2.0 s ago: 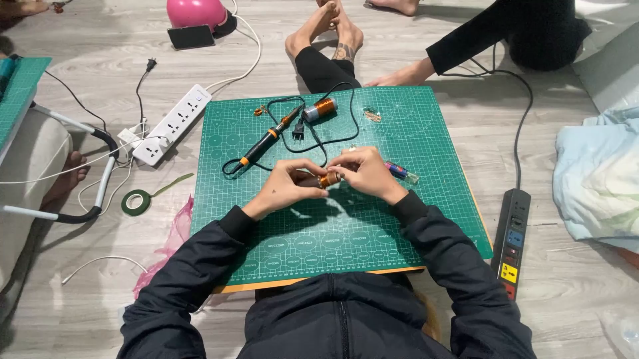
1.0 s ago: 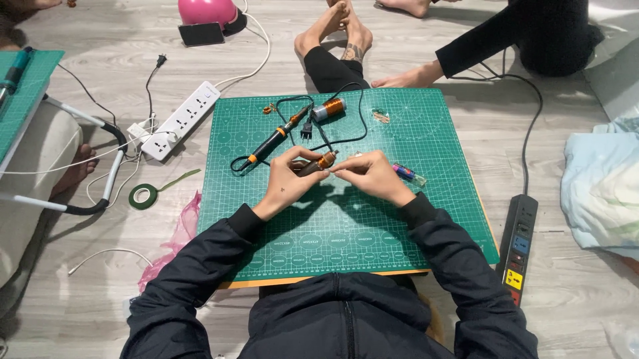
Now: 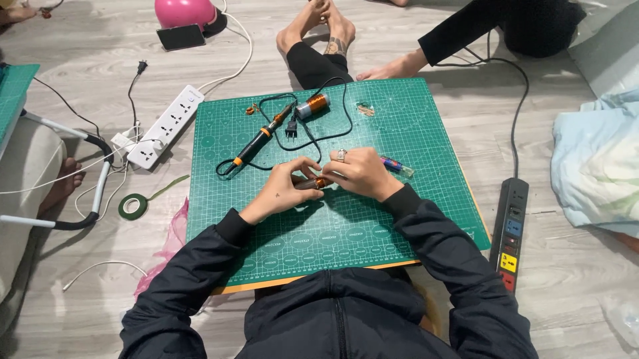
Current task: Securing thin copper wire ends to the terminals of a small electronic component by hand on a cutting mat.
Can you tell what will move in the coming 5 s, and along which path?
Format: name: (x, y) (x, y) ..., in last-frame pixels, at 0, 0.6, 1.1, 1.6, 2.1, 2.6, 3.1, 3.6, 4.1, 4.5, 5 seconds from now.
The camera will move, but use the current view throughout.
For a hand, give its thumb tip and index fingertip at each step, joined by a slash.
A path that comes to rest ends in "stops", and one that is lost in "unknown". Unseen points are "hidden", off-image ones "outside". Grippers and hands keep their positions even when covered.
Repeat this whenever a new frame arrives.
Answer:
copper-wound motor armature: (308, 184) (301, 171) (313, 185) (311, 188) (292, 162) (312, 189) (301, 176) (290, 168) (289, 162) (284, 162) (302, 171)
left hand: (320, 194)/(319, 170) (317, 174)/(309, 160) (324, 196)/(322, 176) (326, 196)/(322, 171) (307, 162)/(297, 149) (322, 202)/(323, 172) (316, 178)/(312, 167) (305, 166)/(301, 159) (300, 159)/(296, 148) (296, 158)/(288, 144) (310, 168)/(313, 154)
right hand: (322, 170)/(327, 169) (321, 171)/(319, 171) (327, 168)/(326, 162) (326, 163)/(327, 165) (324, 170)/(323, 170) (327, 166)/(329, 166) (322, 167)/(329, 167) (319, 174)/(311, 171) (316, 179)/(300, 168) (319, 173)/(303, 161) (327, 165)/(326, 162)

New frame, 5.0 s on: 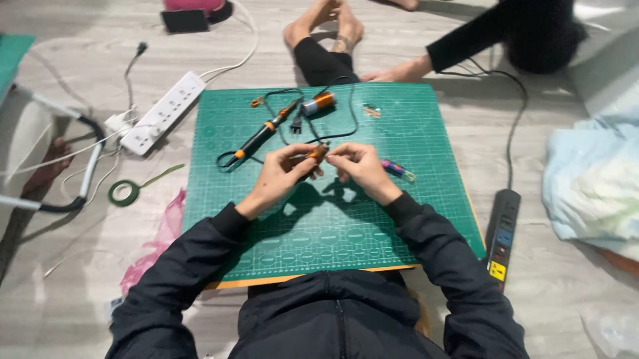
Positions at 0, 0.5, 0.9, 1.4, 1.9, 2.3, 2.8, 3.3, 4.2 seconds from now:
copper-wound motor armature: (305, 164) (309, 165) (304, 163) (282, 151) (268, 144) (262, 146) (254, 141) (247, 139) (223, 135)
left hand: (313, 161)/(317, 147) (315, 155)/(323, 158) (311, 149)/(318, 157) (273, 135)/(281, 134) (256, 125)/(263, 126) (245, 127)/(250, 128) (236, 120)/(240, 123) (229, 119)/(234, 121) (202, 124)/(211, 126)
right hand: (330, 159)/(329, 156) (327, 160)/(333, 164) (327, 161)/(332, 168) (308, 193)/(309, 188) (331, 157)/(346, 159) (321, 195)/(326, 184) (352, 157)/(358, 172) (388, 146)/(371, 143) (402, 150)/(391, 161)

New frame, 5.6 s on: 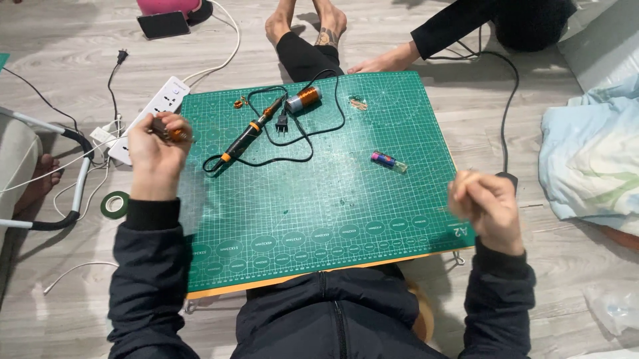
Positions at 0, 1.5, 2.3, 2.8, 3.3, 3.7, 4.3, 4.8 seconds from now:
copper-wound motor armature: (166, 130) (177, 116) (254, 179) (252, 177) (251, 176) (253, 187) stops
left hand: (154, 114)/(158, 113) (179, 111)/(179, 115) (269, 167)/(260, 160) (270, 166)/(256, 148) (274, 163)/(255, 147) (142, 297)/(140, 302) (247, 306)/(240, 287) (250, 297)/(245, 280)
right hand: (467, 186)/(461, 201) (570, 144)/(563, 146) (483, 180)/(486, 187) (541, 173)/(545, 166) (430, 325)/(432, 328) (413, 312)/(425, 306) (409, 273)/(412, 253) (390, 271)/(399, 259)

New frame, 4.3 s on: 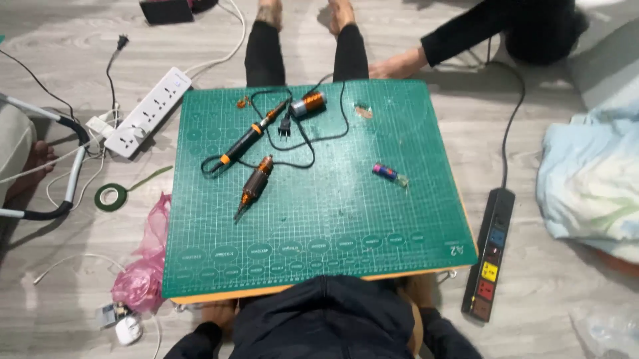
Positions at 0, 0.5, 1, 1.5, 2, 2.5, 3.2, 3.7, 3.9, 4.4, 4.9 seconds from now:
copper-wound motor armature: (256, 184) (256, 184) (256, 184) (256, 184) (265, 176) (256, 165) (269, 166) (266, 166) (264, 167) (272, 172) (282, 191)
left hand: (238, 302)/(234, 284) (243, 295)/(239, 278) (242, 306)/(246, 290) (247, 190)/(240, 159) (265, 173)/(258, 155) (264, 163)/(253, 148) (271, 164)/(268, 151) (267, 164)/(263, 149) (269, 165)/(261, 147) (277, 174)/(276, 157) (289, 204)/(290, 170)
right hand: (400, 282)/(404, 263) (382, 279)/(391, 268) (397, 281)/(402, 263) (328, 209)/(325, 204) (279, 158)/(276, 162) (289, 161)/(280, 166) (277, 165)/(276, 164) (280, 171)/(269, 165) (284, 169)/(272, 164) (292, 168)/(285, 169) (294, 161)/(298, 165)

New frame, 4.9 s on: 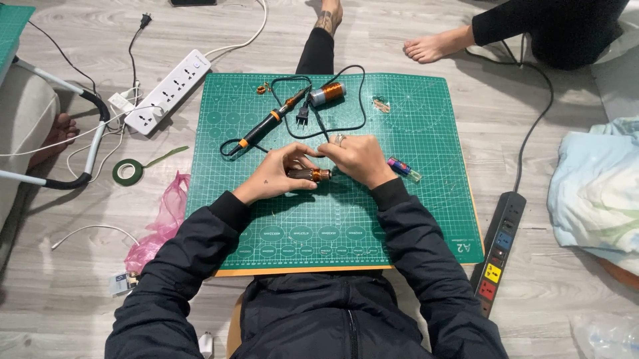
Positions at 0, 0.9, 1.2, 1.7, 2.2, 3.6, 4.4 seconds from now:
copper-wound motor armature: (302, 175) (296, 154) (302, 165) (304, 169) (294, 156) (305, 172) (292, 154)
left hand: (313, 188)/(316, 153) (304, 156)/(301, 141) (313, 172)/(313, 155) (317, 175)/(314, 157) (311, 157)/(304, 142) (320, 176)/(321, 160) (304, 153)/(299, 139)
right hand: (322, 145)/(325, 149) (320, 154)/(312, 153) (328, 159)/(321, 156) (320, 149)/(319, 149) (325, 156)/(316, 155) (328, 151)/(329, 148) (328, 156)/(316, 156)

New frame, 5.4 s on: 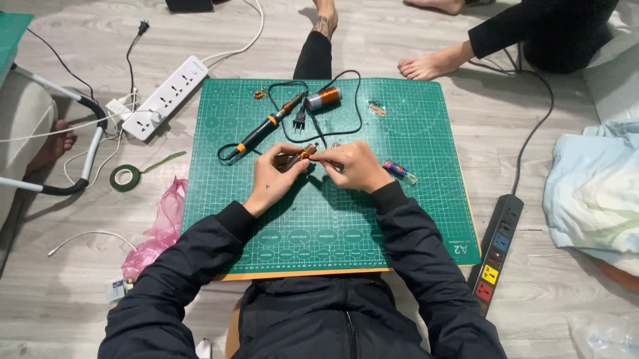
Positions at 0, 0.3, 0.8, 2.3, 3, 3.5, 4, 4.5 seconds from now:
copper-wound motor armature: (294, 162) (293, 158) (304, 176) (305, 173) (302, 171) (292, 157) (290, 159) (284, 152)
left hand: (306, 162)/(301, 149) (305, 156)/(299, 143) (317, 182)/(318, 166) (318, 177)/(314, 160) (316, 175)/(312, 159) (304, 155)/(299, 143) (304, 160)/(296, 143) (297, 153)/(289, 133)

